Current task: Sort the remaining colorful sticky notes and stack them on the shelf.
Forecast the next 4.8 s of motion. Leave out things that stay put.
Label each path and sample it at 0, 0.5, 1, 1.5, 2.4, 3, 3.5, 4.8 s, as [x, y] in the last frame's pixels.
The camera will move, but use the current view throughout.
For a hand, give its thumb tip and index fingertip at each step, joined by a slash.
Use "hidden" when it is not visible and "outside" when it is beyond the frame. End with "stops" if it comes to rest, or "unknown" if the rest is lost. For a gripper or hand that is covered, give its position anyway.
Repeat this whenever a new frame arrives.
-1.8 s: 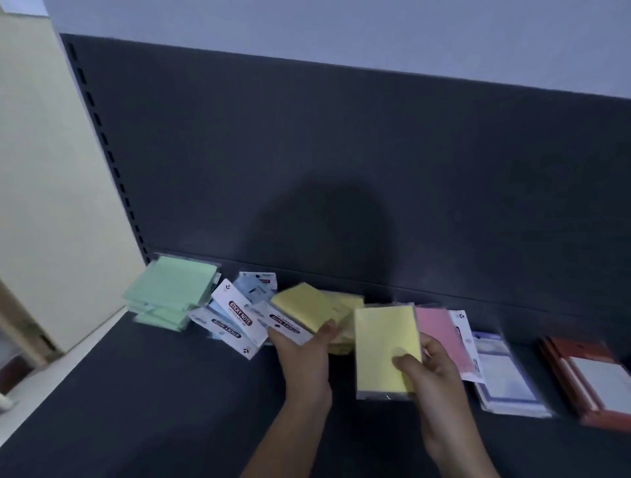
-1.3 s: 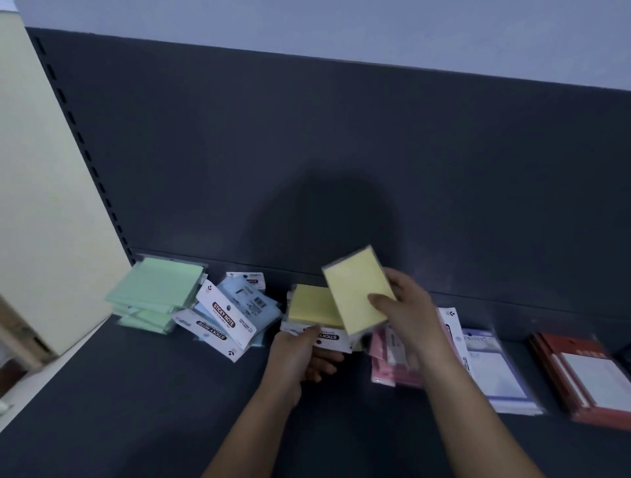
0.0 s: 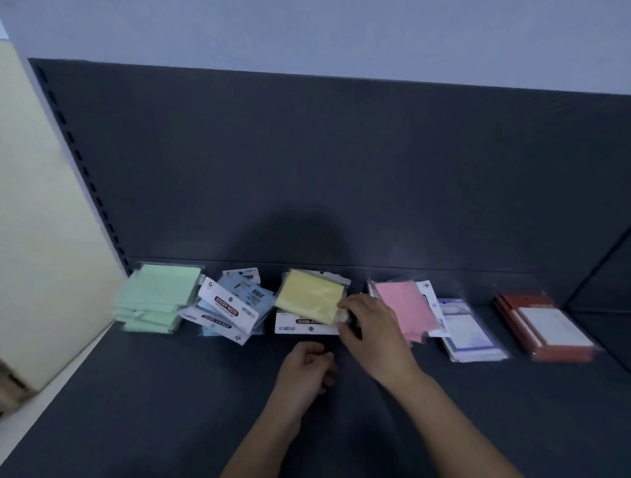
left hand: [329, 353]/[330, 349] [561, 443]/[562, 424] outside outside outside outside outside outside
right hand: [339, 321]/[336, 303] [604, 467]/[602, 435] outside outside outside outside outside outside

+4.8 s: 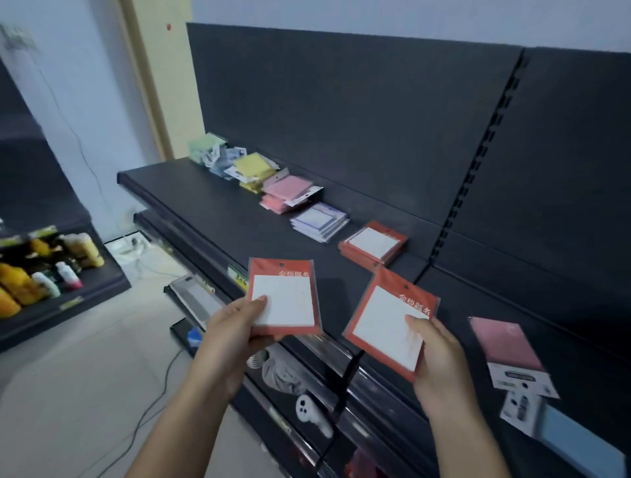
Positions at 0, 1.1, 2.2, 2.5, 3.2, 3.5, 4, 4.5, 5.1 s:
red-bordered note pack: [283, 297] [362, 231] hidden hidden hidden hidden hidden hidden hidden
red-bordered note pack: [391, 322] [387, 249] [375, 241] stops
blue sticky note pack: [575, 441] [575, 441] [575, 441] [597, 453] [607, 394] [595, 370] [513, 324] [518, 346] [423, 298]
pink sticky note pack: [508, 350] [508, 350] [508, 350] [508, 350] [508, 350] [508, 350] [508, 350] [502, 341] [496, 329]
square green sticky note pack: outside outside outside outside outside outside outside [558, 380] [452, 297]
left hand: [263, 298]/[276, 303] [357, 235]/[365, 226] [488, 334]/[519, 325] [590, 457]/[613, 414] [622, 381]/[622, 368] [580, 353]/[586, 352] [521, 328]/[518, 325] [542, 357]/[545, 350] [439, 303]/[441, 289]
right hand: [403, 319]/[395, 307] [396, 250]/[399, 242] [520, 379]/[518, 357] outside outside outside outside [576, 337]/[555, 335] [487, 334]/[520, 337]

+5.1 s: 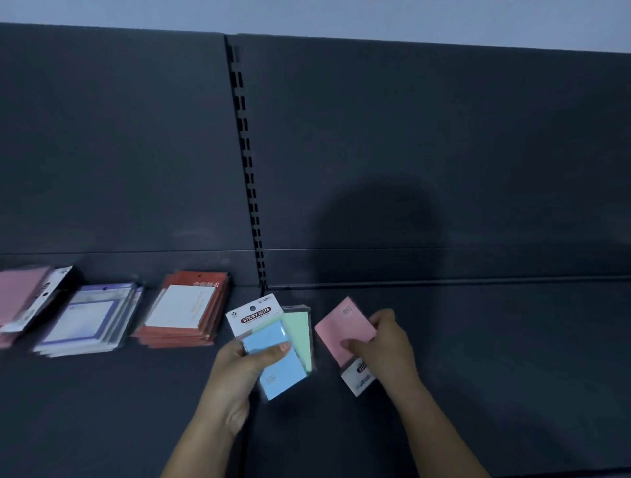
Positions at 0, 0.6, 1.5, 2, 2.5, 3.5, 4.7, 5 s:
blue sticky note pack: [272, 357] [206, 426] outside outside outside outside outside outside
pink sticky note pack: [347, 334] [276, 384] outside outside [20, 296] outside stops
square green sticky note pack: [298, 335] [241, 373] outside outside outside outside outside outside
left hand: [289, 353]/[284, 332] [236, 411]/[226, 379] outside outside outside outside outside outside
right hand: [343, 341]/[365, 325] [258, 363]/[253, 341] outside outside [24, 289]/[44, 276] outside outside outside

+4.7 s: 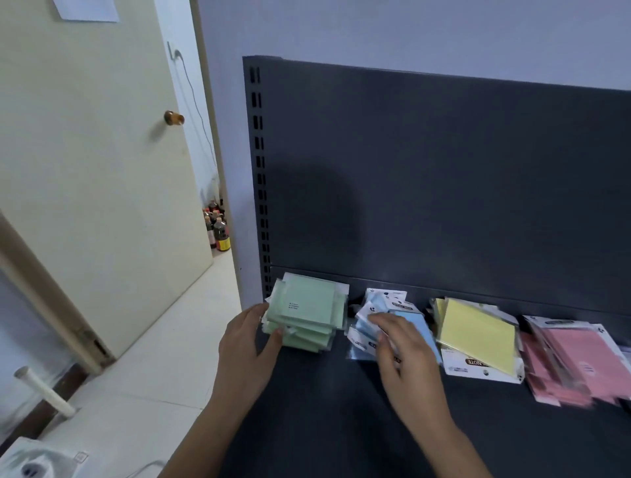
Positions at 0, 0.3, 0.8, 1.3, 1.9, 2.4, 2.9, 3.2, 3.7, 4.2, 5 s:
square green sticky note pack: [307, 301] [307, 301] [297, 330] [289, 448] [283, 430] stops
wide green sticky note pack: [338, 304] [338, 304] [338, 304] [338, 304] [338, 304] [307, 305] [304, 398] [374, 433] [382, 448] [365, 450] [365, 450]
wide green sticky note pack: hidden hidden hidden hidden hidden hidden [304, 308] [304, 308] [304, 308] [304, 308] [317, 402]
left hand: [279, 324]/[275, 299] [291, 331]/[284, 297] [279, 337]/[273, 332] [278, 447]/[279, 401] [276, 389]/[264, 344] [284, 327]/[283, 298] [288, 403]/[294, 357] outside/[379, 394] outside/[368, 451] [275, 323]/[267, 302] [293, 422]/[304, 364]
right hand: [380, 336]/[365, 315] [330, 349]/[331, 315] [308, 358]/[307, 330] [309, 442]/[304, 401] [305, 394]/[308, 361] [310, 334]/[325, 306] [336, 392]/[341, 388] [363, 416]/[347, 410] [391, 419]/[408, 393] [310, 346]/[317, 318] [352, 382]/[354, 378]

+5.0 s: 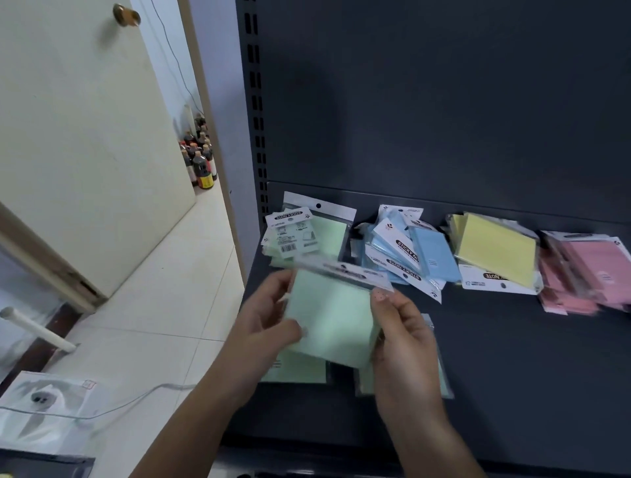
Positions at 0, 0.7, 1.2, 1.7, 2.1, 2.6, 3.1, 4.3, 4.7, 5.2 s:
wide green sticky note pack: [333, 315] [393, 352] [417, 354] [417, 354] [417, 354] [417, 354] [417, 354] [417, 354] [417, 354] hidden
narrow green sticky note pack: [294, 235] [294, 235] [294, 235] [295, 234] [301, 269] [393, 346] [496, 381] stops
wide green sticky note pack: [328, 235] [328, 235] [328, 235] [328, 235] [328, 235] [328, 235] [328, 235] [304, 258] [327, 289] [398, 351]
left hand: [309, 335]/[317, 277] [371, 328]/[358, 283] [278, 251]/[267, 228] [278, 246]/[293, 223] [285, 254]/[295, 259] [380, 313]/[385, 310] [489, 374]/[478, 337] [274, 261]/[270, 256] [375, 341]/[389, 299] [381, 340]/[379, 312]
right hand: [369, 295]/[369, 292] [426, 328]/[428, 303] [328, 283]/[323, 264] [283, 251]/[290, 211] [299, 283]/[305, 272] [394, 354]/[405, 305] [511, 364]/[510, 356] [331, 274]/[341, 265] [356, 285]/[343, 285] [416, 335]/[430, 302]

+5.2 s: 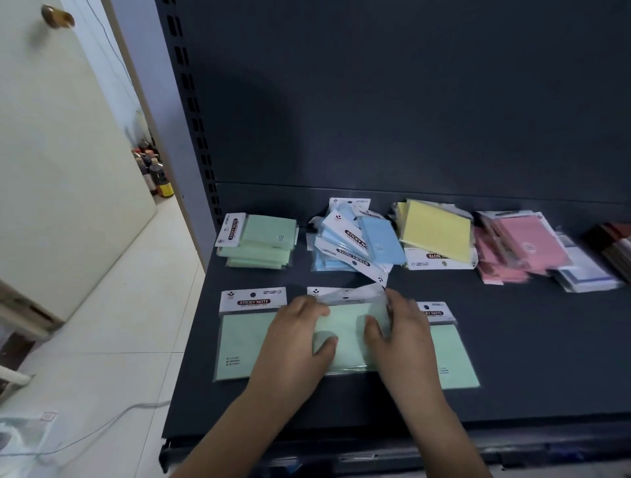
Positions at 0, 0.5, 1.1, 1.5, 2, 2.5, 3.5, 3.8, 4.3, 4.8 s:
narrow green sticky note pack: [262, 232] [262, 232] [253, 231] [271, 250] [455, 343] [451, 347] stops
wide green sticky note pack: [254, 254] [254, 254] [254, 254] [254, 254] [254, 254] [254, 254] [258, 256] [319, 311] [354, 336] [336, 340]
left hand: [336, 326]/[332, 300] [289, 284]/[276, 260] [235, 253]/[228, 228] [255, 244]/[257, 229] [446, 335]/[442, 302] [398, 312]/[400, 301] [232, 262]/[214, 251] [283, 310]/[291, 267] [335, 318]/[329, 293] [252, 267]/[238, 243]
right hand: [369, 318]/[381, 286] [330, 306]/[313, 297] [256, 248]/[267, 216] [253, 263]/[273, 224] [459, 338]/[455, 313] [445, 322]/[433, 301] [288, 263]/[295, 248] [347, 294]/[347, 269] [379, 316]/[378, 291] [296, 283]/[281, 266]

